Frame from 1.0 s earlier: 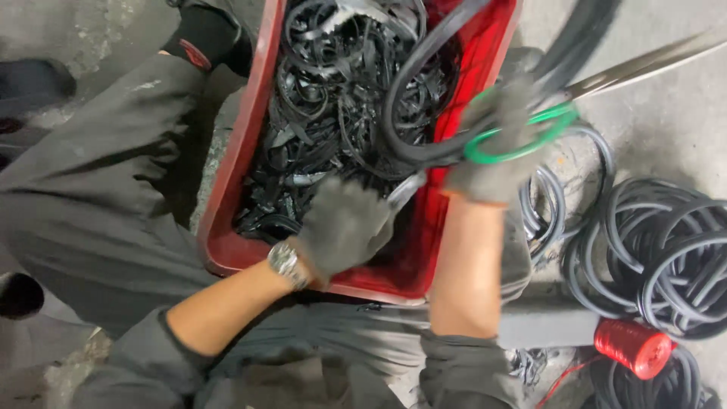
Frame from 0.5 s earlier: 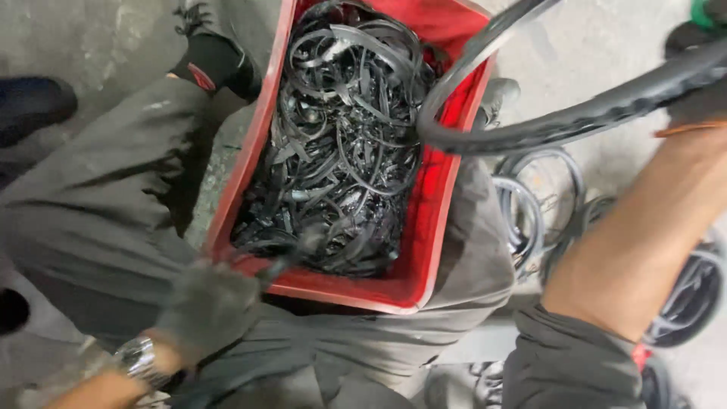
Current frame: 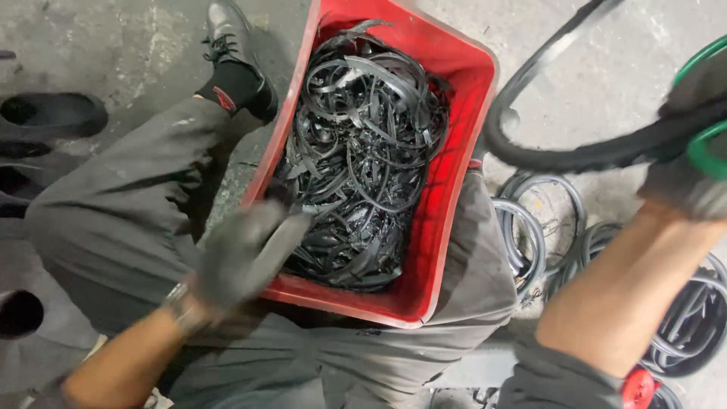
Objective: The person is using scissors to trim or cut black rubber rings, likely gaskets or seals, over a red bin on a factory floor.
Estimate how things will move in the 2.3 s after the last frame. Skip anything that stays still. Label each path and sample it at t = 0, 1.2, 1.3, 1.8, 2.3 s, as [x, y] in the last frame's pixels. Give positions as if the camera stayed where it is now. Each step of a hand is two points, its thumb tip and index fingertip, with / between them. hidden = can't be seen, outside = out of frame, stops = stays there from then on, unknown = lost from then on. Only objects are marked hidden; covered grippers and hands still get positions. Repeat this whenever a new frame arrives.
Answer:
green-handled scissors: [710, 108] [357, 179] stops
large black rubber ring: [613, 70] [364, 167] stops
left hand: [304, 229]/[296, 232] [383, 230]/[379, 205] [370, 269]/[380, 238] [330, 229]/[361, 218] [341, 250]/[359, 245]
right hand: outside/[720, 122] [398, 209]/[383, 213] [419, 194]/[407, 197] [418, 181]/[407, 200] [422, 150]/[420, 174]

